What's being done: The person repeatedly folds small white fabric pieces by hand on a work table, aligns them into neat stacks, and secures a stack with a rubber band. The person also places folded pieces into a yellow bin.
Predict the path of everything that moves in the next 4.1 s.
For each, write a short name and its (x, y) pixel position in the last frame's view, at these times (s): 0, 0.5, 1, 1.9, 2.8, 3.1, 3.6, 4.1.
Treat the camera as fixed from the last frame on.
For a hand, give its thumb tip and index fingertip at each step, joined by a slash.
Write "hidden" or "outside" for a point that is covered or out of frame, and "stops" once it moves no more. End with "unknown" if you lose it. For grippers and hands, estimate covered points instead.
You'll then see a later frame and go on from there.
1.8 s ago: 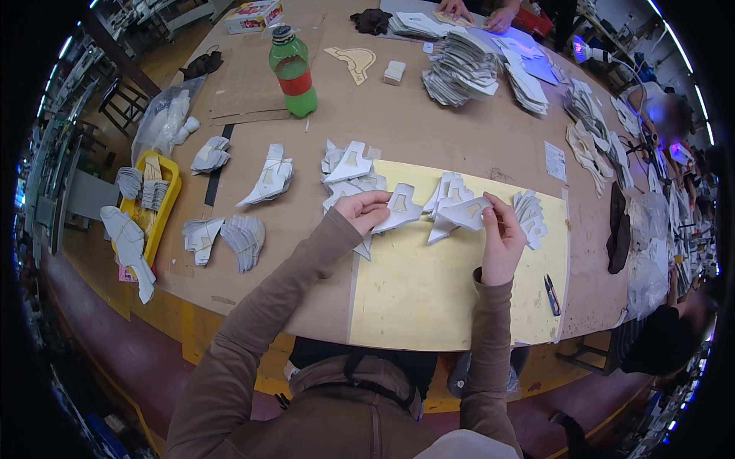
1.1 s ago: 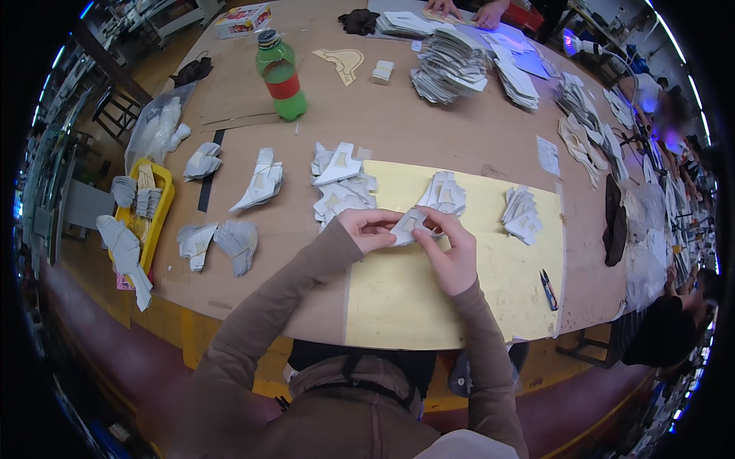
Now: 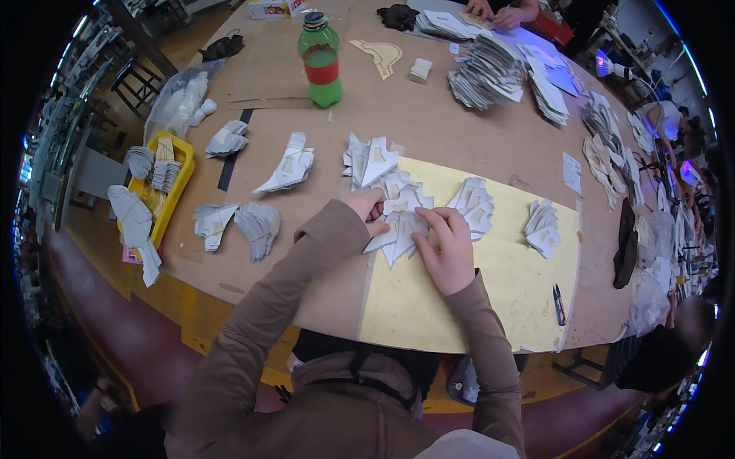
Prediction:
stack of white fabric pieces: hidden hidden (368, 210) (343, 162) (342, 169) (344, 166) (343, 163) (348, 170)
white fabric piece: (396, 229) (388, 232) (422, 224) hidden hidden hidden hidden hidden
white fabric piece: hidden hidden (363, 233) (363, 233) (363, 233) (353, 221) (359, 266) (409, 278)
white fabric piece: hidden hidden (394, 237) (394, 231) (388, 251) (359, 246) (366, 292) (415, 311)
left hand: (388, 227)/(376, 214) (375, 219)/(378, 192) (366, 203)/(366, 192) (342, 152)/(349, 134) (346, 153)/(353, 144) (349, 154)/(354, 145) (347, 154)/(350, 147) (356, 161)/(361, 153)
right hand: (417, 238)/(420, 212) (409, 243)/(408, 219) (442, 233)/(441, 220) (405, 229)/(401, 201) (399, 247)/(399, 232) (377, 232)/(382, 224) (385, 287)/(387, 278) (429, 306)/(435, 305)

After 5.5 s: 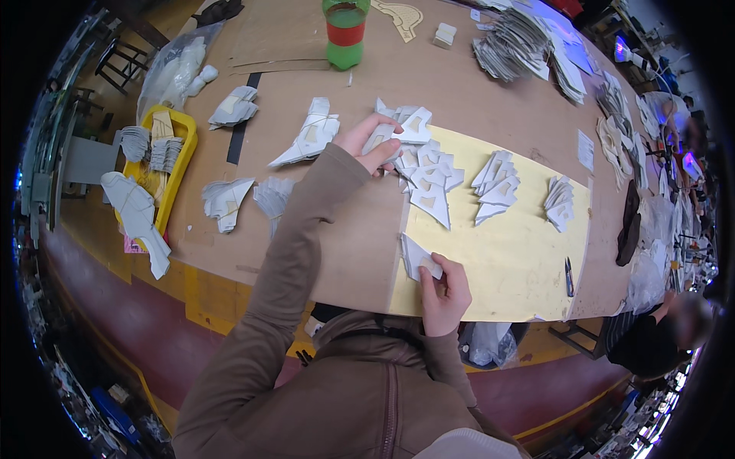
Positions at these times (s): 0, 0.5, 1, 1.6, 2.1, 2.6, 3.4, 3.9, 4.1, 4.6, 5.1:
stack of white fabric pieces: (380, 142) (384, 144) (380, 138) (397, 153) (392, 158) (392, 151) (395, 146) (378, 129) (374, 128) (384, 148) (380, 141)
white fabric piece: (418, 258) (435, 258) (437, 239) (471, 206) hidden hidden hidden hidden hidden hidden hidden
white fabric piece: (432, 204) (432, 204) (432, 204) (432, 204) (432, 204) (437, 206) (426, 197) (439, 189) (440, 217) (480, 218) (487, 216)
left hand: (396, 141)/(398, 134) (400, 148)/(401, 138) (398, 141)/(396, 133) (409, 157)/(414, 145) (396, 128)/(409, 137) (396, 126)/(404, 126) (406, 134)/(409, 129) (384, 117)/(388, 99) (379, 116)/(383, 97) (395, 131)/(401, 121) (392, 130)/(395, 116)
right hand: (425, 271)/(438, 254) (452, 266)/(447, 254) (446, 237)/(436, 233) (487, 206)/(481, 193) (475, 193)/(476, 173) (442, 195)/(448, 185) (446, 189)/(445, 177) (443, 198)/(450, 180) (441, 211)/(445, 197) (497, 209)/(494, 200) (502, 209)/(505, 188)

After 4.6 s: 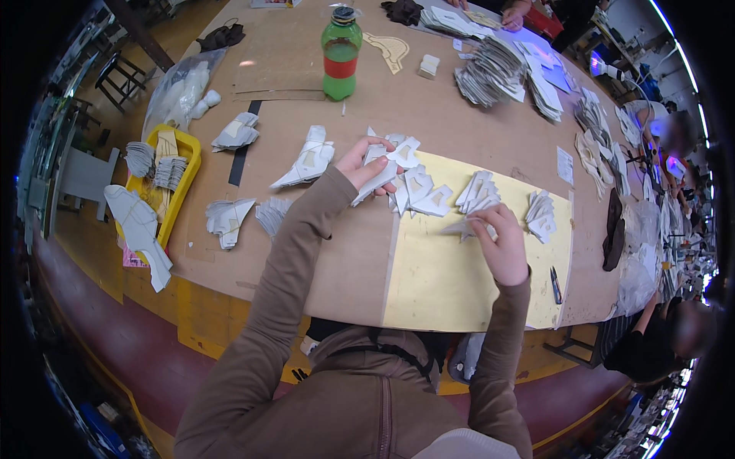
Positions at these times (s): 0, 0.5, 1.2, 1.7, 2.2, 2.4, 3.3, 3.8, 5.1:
stack of white fabric pieces: (374, 172) (371, 166) (367, 162) (363, 160) (355, 155) (355, 155) (358, 156) (378, 158) (357, 156)
white fabric piece: (404, 154) (404, 154) (404, 154) (404, 154) (414, 179) (407, 194) (399, 186) (386, 202) hidden
left hand: (385, 157)/(390, 147) (382, 155)/(384, 143) (377, 150)/(378, 141) (370, 144)/(373, 135) (358, 135)/(362, 129) (362, 136)/(363, 129) (361, 132)/(369, 131) (389, 151)/(393, 137) (364, 143)/(361, 128)
right hand: (480, 224)/(477, 216) (485, 223)/(487, 204) (455, 202)/(457, 197) (461, 192)/(466, 175) (439, 169)/(433, 159) (411, 191)/(408, 181) (412, 187)/(418, 173) (406, 201)/(411, 181) (404, 204)/(406, 196)

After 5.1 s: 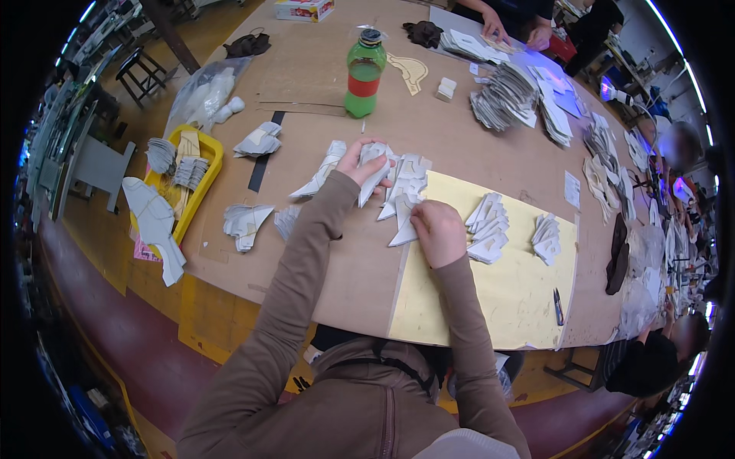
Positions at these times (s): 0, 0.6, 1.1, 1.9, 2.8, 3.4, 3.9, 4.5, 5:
stack of white fabric pieces: (374, 169) (411, 201) (359, 161) (380, 172) (358, 160) (360, 167) (371, 169) stops
white fabric piece: (404, 226) (418, 194) hidden hidden hidden hidden hidden hidden hidden
white fabric piece: hidden hidden hidden hidden hidden (405, 201) (406, 191) (500, 238) hidden
left hand: (382, 157)/(380, 142) (425, 204)/(431, 178) (360, 142)/(365, 130) (388, 163)/(390, 144) (370, 151)/(367, 132) (367, 143)/(373, 144) (345, 127)/(381, 137) (372, 151)/(367, 128) (378, 155)/(376, 137)
right hand: (416, 217)/(419, 209) (434, 208)/(437, 198) (413, 207)/(420, 195) (420, 187)/(427, 182) (499, 220)/(502, 202) (419, 189)/(426, 166) (420, 195)/(427, 179) (513, 244)/(513, 238) (425, 211)/(433, 204)

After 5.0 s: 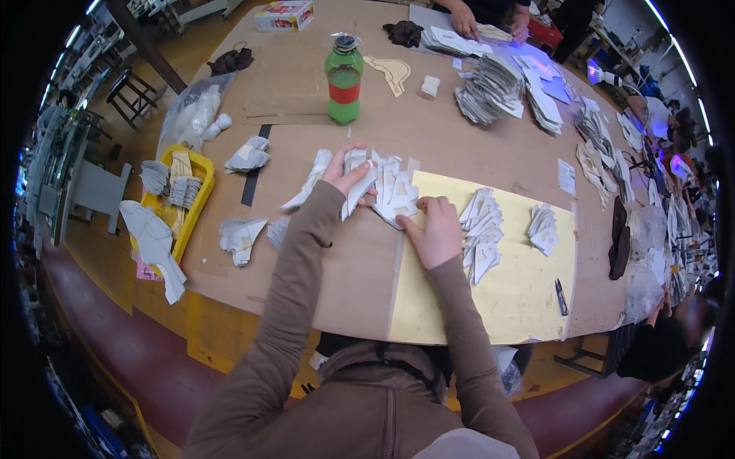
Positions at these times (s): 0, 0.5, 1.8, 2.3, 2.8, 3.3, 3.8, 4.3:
stack of white fabric pieces: (357, 179) (363, 183) (362, 177) (368, 178) (372, 172) (379, 173) (380, 177) (399, 192)
white fabric piece: (399, 211) (439, 216) hidden hidden hidden hidden hidden hidden
left hand: (365, 164)/(363, 146) (362, 158)/(373, 148) (352, 149)/(367, 142) (347, 147)/(371, 148) (353, 152)/(370, 151) (365, 161)/(378, 157) (368, 162)/(381, 149) (409, 202)/(413, 174)
right hand: (417, 216)/(425, 209) (463, 214)/(468, 209) (439, 183)/(437, 175) (435, 185)/(432, 177) (443, 185)/(441, 175) (450, 183)/(449, 174) (449, 184)/(447, 176) (425, 195)/(426, 174)

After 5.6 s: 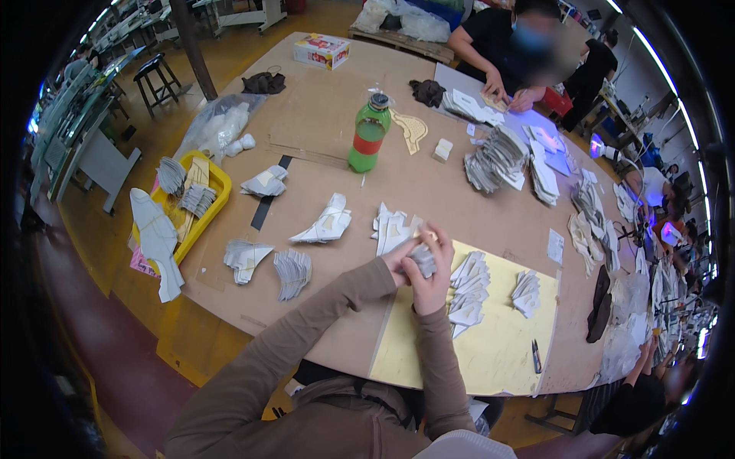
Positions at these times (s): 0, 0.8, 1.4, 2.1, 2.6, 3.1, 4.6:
stack of white fabric pieces: (423, 257) (369, 213) (368, 214) (362, 204) (349, 196) (362, 202) (364, 206)
white fabric piece: hidden (388, 243) (415, 241) (391, 233) hidden hidden hidden
white fabric piece: hidden hidden hidden hidden (388, 223) (398, 277) (399, 277)
left hand: (413, 273)/(425, 234) (366, 199)/(379, 189) (379, 210)/(378, 192) (378, 207)/(368, 195) (369, 199)/(364, 185) (377, 205)/(372, 204) (379, 209)/(374, 204)
right hand: (405, 260)/(423, 234) (403, 247)/(407, 230) (434, 246)/(438, 236) (403, 236)/(405, 233) (394, 219)/(399, 210) (416, 278)/(421, 283) (415, 274)/(423, 277)

